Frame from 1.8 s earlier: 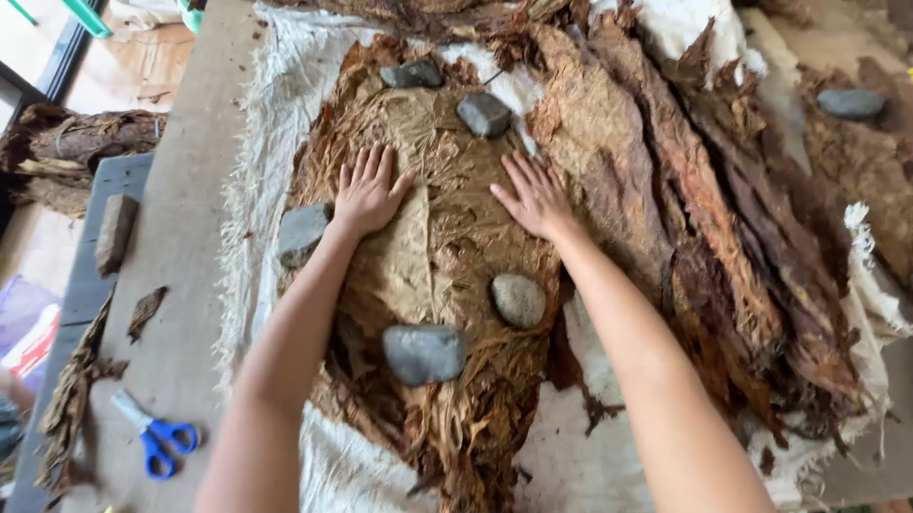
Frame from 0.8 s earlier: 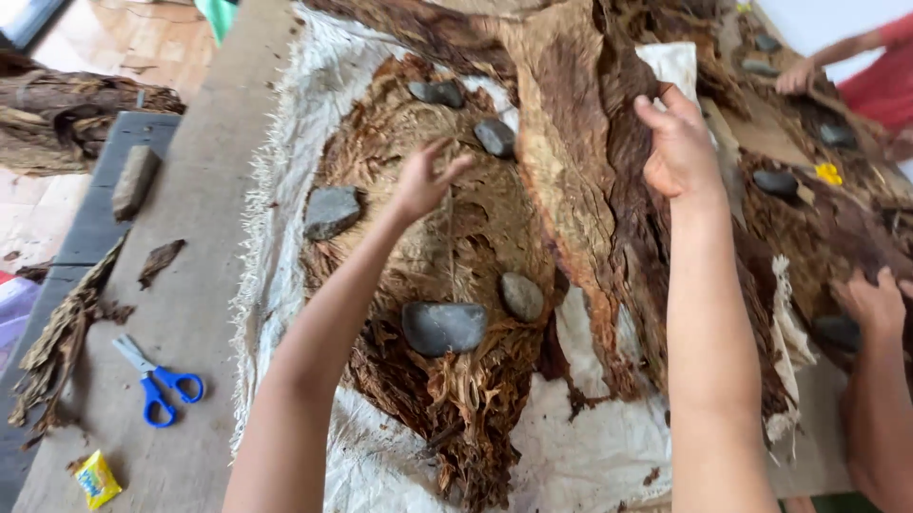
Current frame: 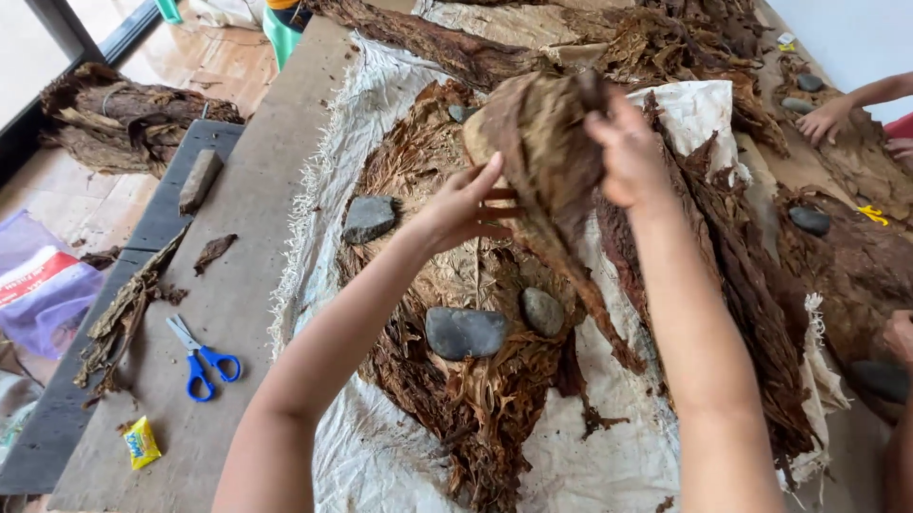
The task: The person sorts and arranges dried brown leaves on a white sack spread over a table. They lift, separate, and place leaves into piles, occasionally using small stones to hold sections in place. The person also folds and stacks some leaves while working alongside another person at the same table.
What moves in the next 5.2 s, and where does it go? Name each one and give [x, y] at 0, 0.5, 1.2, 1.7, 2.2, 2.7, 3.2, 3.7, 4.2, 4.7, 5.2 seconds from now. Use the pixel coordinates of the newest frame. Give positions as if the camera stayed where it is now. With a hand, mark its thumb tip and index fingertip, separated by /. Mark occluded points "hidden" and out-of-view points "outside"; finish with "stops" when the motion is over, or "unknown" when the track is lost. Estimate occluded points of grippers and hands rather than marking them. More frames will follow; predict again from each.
broad golden-brown dried leaf: [545, 164] [536, 189] [476, 186] [467, 209] [477, 215] [503, 215] [482, 197] [486, 212] [463, 194] [457, 94] [465, 167]
left hand: [502, 151]/[497, 170] [449, 168]/[451, 187] [479, 211]/[476, 182] [455, 177]/[453, 178] [466, 226]/[460, 229] [455, 167]/[462, 202] [468, 206]/[465, 195] [428, 171]/[427, 154] [398, 150]/[377, 130] [507, 133]/[508, 84] [449, 224]/[458, 199]
right hand: [582, 108]/[581, 81] [644, 148]/[633, 117] [527, 192]/[536, 186] [493, 186]/[489, 188] [529, 191]/[523, 186] [561, 177]/[548, 180] [504, 215]/[535, 170] [542, 182]/[554, 167] [548, 189]/[558, 173] [476, 210]/[478, 202] [471, 217]/[478, 231]

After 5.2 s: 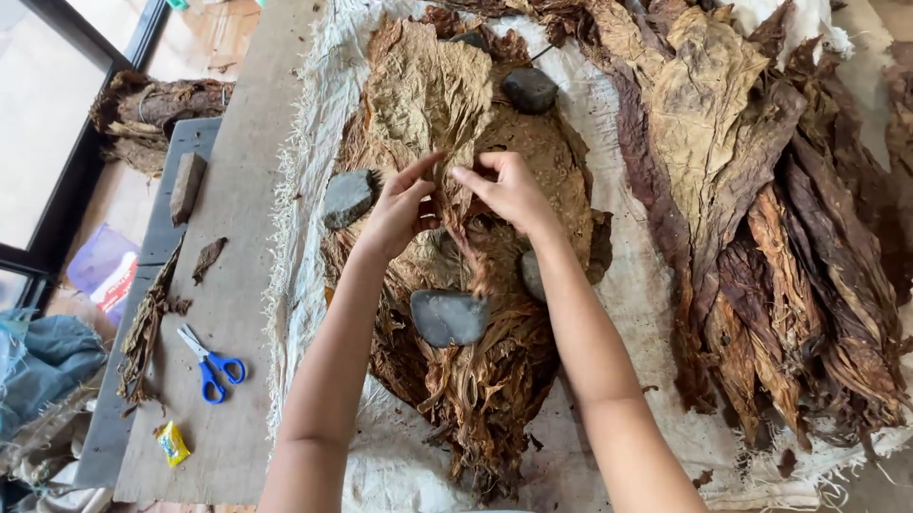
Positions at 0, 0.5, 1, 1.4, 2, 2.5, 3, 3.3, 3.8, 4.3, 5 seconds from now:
large smooth blue-gray stone: [449, 316] [449, 316] [449, 316] [449, 316] [449, 316] [458, 305] [496, 267] [515, 190] [482, 271] [467, 321] [467, 321]
broad golden-brown dried leaf: [435, 114] [433, 136] [462, 136] [473, 143] [468, 154] [454, 137] [433, 144] [442, 164] [436, 184] [427, 199] [447, 177]
left hand: [432, 184]/[439, 151] [443, 230]/[465, 194] [466, 231]/[445, 192] [419, 241]/[437, 219] [470, 224]/[389, 177] [465, 225]/[371, 155] [450, 232]/[352, 153] [512, 252]/[400, 181] [445, 341]/[401, 257] [376, 285]/[381, 252] [409, 168]/[399, 175]
right hand: [448, 173]/[462, 187] [443, 189]/[463, 162] [496, 192]/[514, 159] [513, 231]/[521, 180] [541, 258]/[543, 230] [451, 341]/[473, 278] [504, 293]/[512, 278] [551, 193]/[503, 183] [471, 321]/[485, 255] [460, 330]/[471, 255] [492, 110]/[501, 79]

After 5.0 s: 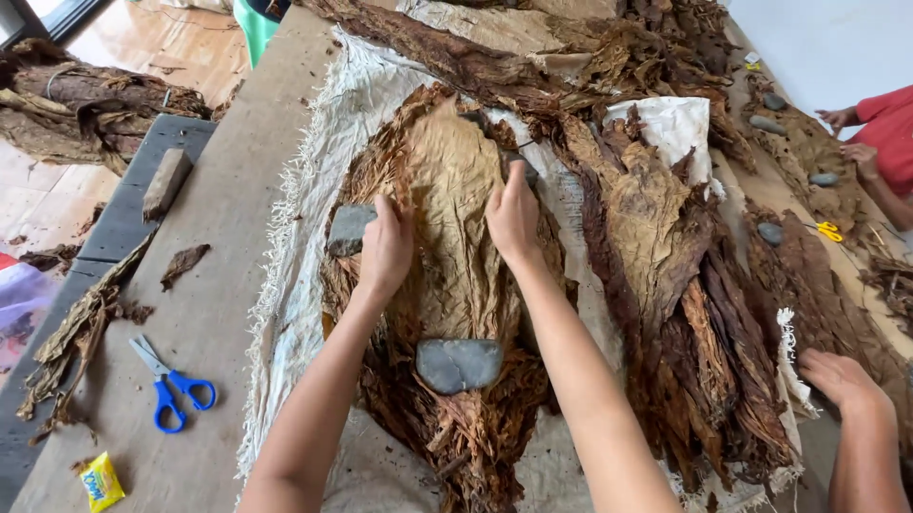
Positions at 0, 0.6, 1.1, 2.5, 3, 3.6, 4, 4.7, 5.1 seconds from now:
angular gray stone: [349, 229] [349, 229] [349, 229] [362, 223] [384, 202] [393, 221] [407, 225] stops
round beige stone: [536, 324] [536, 324] [536, 324] [536, 324] [536, 324] [536, 324] [536, 324] [585, 353] [591, 267]
broad golden-brown dried leaf: [454, 228] [464, 208] [446, 236] [469, 223] [469, 223] [469, 223] [462, 228] [479, 242] [493, 229]
left hand: [417, 213]/[404, 218] [379, 217]/[397, 195] [377, 240]/[393, 206] [366, 246]/[369, 204] [390, 181]/[404, 196] [411, 238]/[398, 212] [546, 297]/[554, 279] [542, 372]/[580, 332] [542, 306]/[564, 247]
right hand: [502, 180]/[511, 158] [538, 198]/[554, 194] [472, 196]/[485, 159] [385, 267]/[401, 214] [391, 268]/[395, 221] [408, 265]/[413, 238] [507, 230]/[519, 233] [550, 234]/[565, 219] [561, 220]/[565, 222]

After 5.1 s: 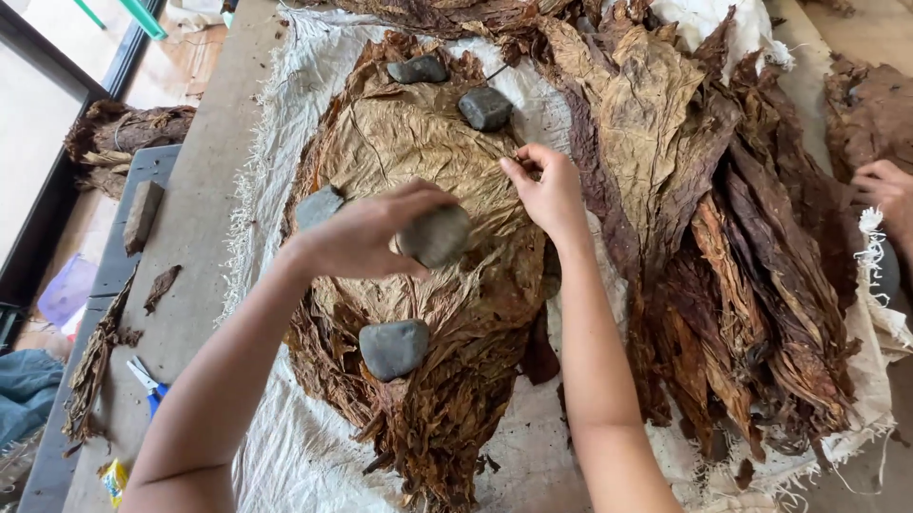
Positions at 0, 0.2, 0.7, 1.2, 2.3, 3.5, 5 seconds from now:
round beige stone: [435, 234] [408, 227] [499, 236] [487, 219] stops
dark oblong stone: [485, 108] [485, 108] [485, 108] [485, 108] [537, 109] [471, 159] [471, 159]
broad golden-brown dried leaf: [425, 192] [432, 204] [407, 197] [404, 225] [393, 215] [373, 187] [398, 213]
left hand: [431, 280]/[456, 205] [406, 267]/[423, 200] [494, 264]/[516, 215] [443, 206]/[423, 165] [463, 122]/[457, 128] [343, 59]/[343, 25] [414, 61]/[399, 48]
right hand: [499, 165]/[508, 165] [504, 186]/[511, 185] [512, 204]/[508, 204] [488, 151]/[494, 183] [534, 123]/[538, 100] [423, 83]/[425, 74] [336, 169]/[356, 132]

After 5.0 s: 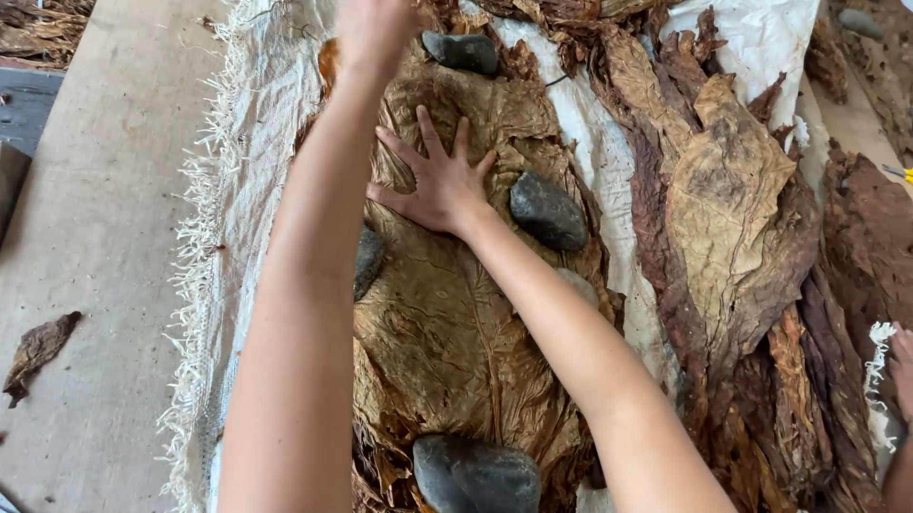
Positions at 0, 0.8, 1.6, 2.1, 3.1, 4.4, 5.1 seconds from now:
large smooth blue-gray stone: [476, 475] [476, 475] [476, 475] [476, 475] [476, 475] [476, 475] [468, 435]
dark narrow stone: [459, 51] [473, 31] [387, 55] [379, 46] stops
left hand: [456, 42]/[439, 18] [468, 48]/[446, 34] [379, 77]/[359, 42] [420, 106]/[395, 84] [472, 163]/[437, 125] [421, 456]/[451, 412] [488, 489]/[442, 430]
right hand: [369, 190]/[386, 133] [388, 211]/[397, 131] [357, 188]/[377, 135] [359, 188]/[385, 134] [434, 276]/[417, 241] [555, 387]/[548, 383] [572, 424]/[556, 413]

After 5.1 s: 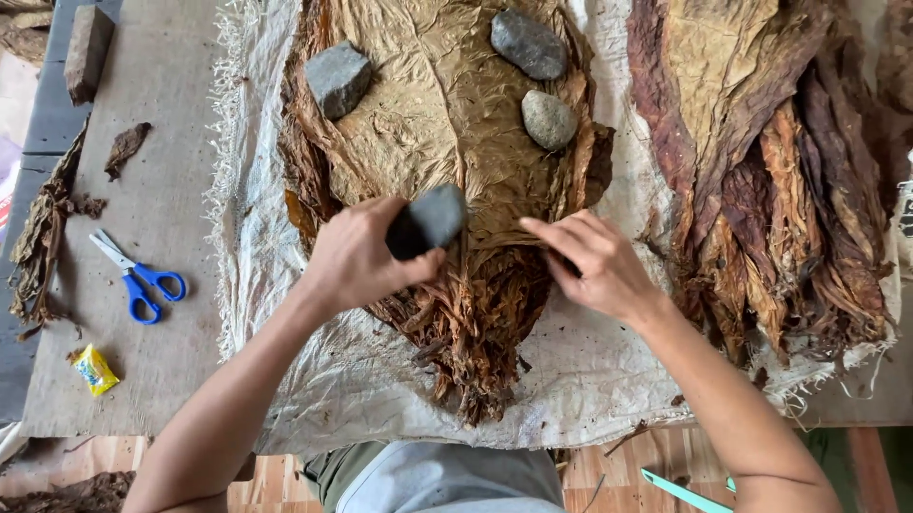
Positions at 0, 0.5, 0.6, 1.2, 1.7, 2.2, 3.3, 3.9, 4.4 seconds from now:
large smooth blue-gray stone: [427, 222] [482, 238] [480, 232] [437, 236] stops
tan dried leaf with purple edges: [713, 71] [713, 71] [713, 71] [713, 71] [711, 53] [732, 45] [409, 101] [403, 62] [410, 64]
left hand: [441, 261]/[411, 230] [474, 271]/[479, 203] [477, 278]/[479, 213] [426, 168]/[421, 115] [418, 166]/[412, 114] [418, 163]/[410, 110] [315, 46]/[372, 85] [339, 65]/[300, 20] [297, 70]/[292, 31]
right hand: [546, 252]/[526, 236] [545, 282]/[520, 258] [547, 285]/[526, 257] [468, 158]/[447, 117] [705, 110]/[791, 86] [811, 5]/[812, 19] [442, 64]/[430, 71] [465, 78]/[495, 18] [530, 88]/[512, 50]

